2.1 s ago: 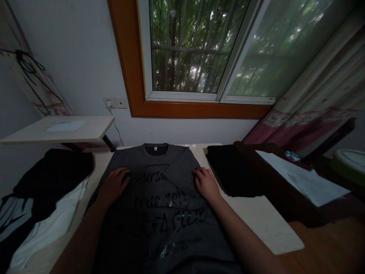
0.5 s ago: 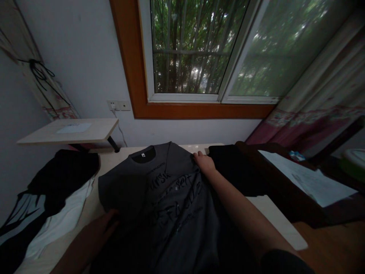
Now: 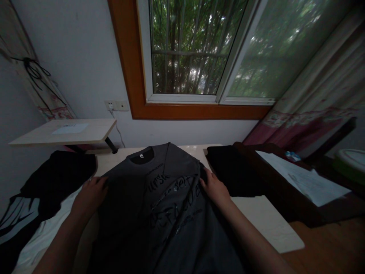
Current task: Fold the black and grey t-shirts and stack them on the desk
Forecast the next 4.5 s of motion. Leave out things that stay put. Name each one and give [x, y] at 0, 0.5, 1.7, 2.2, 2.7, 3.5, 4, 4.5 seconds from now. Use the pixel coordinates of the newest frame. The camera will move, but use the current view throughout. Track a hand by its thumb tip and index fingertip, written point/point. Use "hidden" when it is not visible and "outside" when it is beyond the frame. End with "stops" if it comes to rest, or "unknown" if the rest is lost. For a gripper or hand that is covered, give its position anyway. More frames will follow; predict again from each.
dark grey t-shirt with black lettering: [168, 194] [168, 196] [167, 190] [165, 187] [163, 189] [161, 186] [160, 183] [159, 183]
left hand: [106, 186]/[108, 179] [99, 188]/[103, 181] [84, 205]/[85, 194] [77, 228]/[80, 215] unknown
right hand: [202, 178]/[204, 169] [206, 181]/[201, 176] [203, 166]/[201, 164] [197, 158]/[192, 153] [200, 187]/[199, 179] [208, 186]/[201, 178] [205, 161]/[201, 160] [205, 172]/[201, 164]

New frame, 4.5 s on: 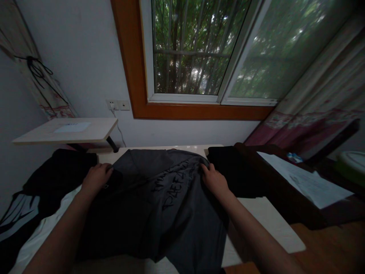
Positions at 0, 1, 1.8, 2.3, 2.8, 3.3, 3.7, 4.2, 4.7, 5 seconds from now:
right hand: [205, 173]/[202, 165] [200, 151]/[199, 147] [210, 187]/[215, 181] [219, 182]/[218, 182] [219, 170]/[220, 171] [206, 155]/[205, 155] [207, 158]/[205, 158] unknown

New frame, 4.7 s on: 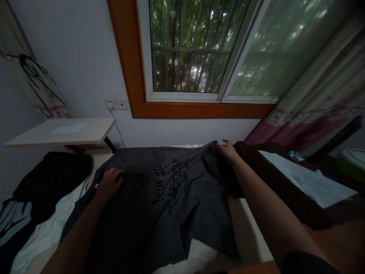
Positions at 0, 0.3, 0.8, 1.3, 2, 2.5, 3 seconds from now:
left hand: [122, 177]/[124, 174] [122, 176]/[124, 175] [122, 177]/[124, 174] [122, 177]/[124, 174] [108, 167]/[104, 163] [100, 176]/[100, 170] unknown
right hand: [218, 143]/[221, 140] [213, 164]/[217, 158] [218, 173]/[217, 168] [241, 173]/[240, 172] [235, 178]/[236, 175] [238, 177]/[239, 173] [230, 157]/[230, 157]

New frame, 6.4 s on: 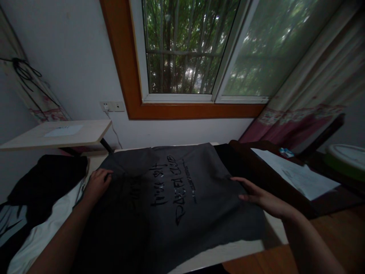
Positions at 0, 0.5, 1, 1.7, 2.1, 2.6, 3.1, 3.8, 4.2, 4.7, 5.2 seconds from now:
left hand: [111, 175]/[113, 173] [111, 176]/[114, 174] [118, 163]/[118, 161] [119, 156]/[115, 155] [115, 157]/[112, 158] [115, 156]/[110, 156] [121, 156]/[112, 152] [148, 168]/[149, 160] [140, 167]/[141, 163] [121, 167]/[121, 162] [124, 165]/[122, 158]
right hand: [240, 193]/[230, 179] [241, 187]/[238, 181] [201, 158]/[198, 153] [191, 161]/[190, 155] [205, 150]/[205, 149] [209, 150]/[213, 149] [215, 149]/[216, 149] [176, 167]/[175, 159] [184, 162]/[183, 156] [186, 159]/[186, 154] [186, 158]/[187, 152]

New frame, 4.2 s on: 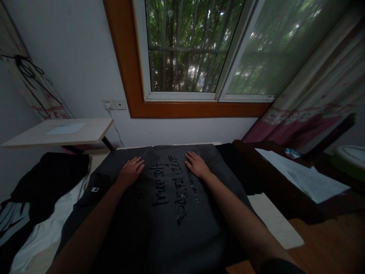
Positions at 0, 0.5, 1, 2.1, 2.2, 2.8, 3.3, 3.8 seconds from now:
left hand: [142, 166]/[143, 162] [123, 165]/[123, 160] [126, 164]/[124, 157] [101, 202]/[97, 197] [99, 203]/[95, 197] [112, 199]/[114, 190] [136, 216]/[138, 216] [134, 221]/[136, 222]
right hand: [186, 162]/[186, 155] [189, 159]/[189, 154] [188, 157]/[190, 152] [195, 189]/[189, 180] [196, 190]/[190, 180] [197, 210]/[191, 194] [193, 206]/[191, 207] [197, 211]/[195, 213]

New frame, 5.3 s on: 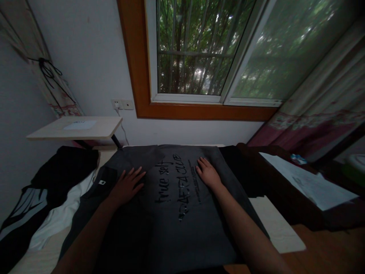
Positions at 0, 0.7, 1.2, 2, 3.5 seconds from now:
right hand: [197, 167]/[198, 161] [172, 175]/[171, 166] [194, 169]/[194, 162] [197, 168]/[197, 162] [205, 166]/[205, 158]

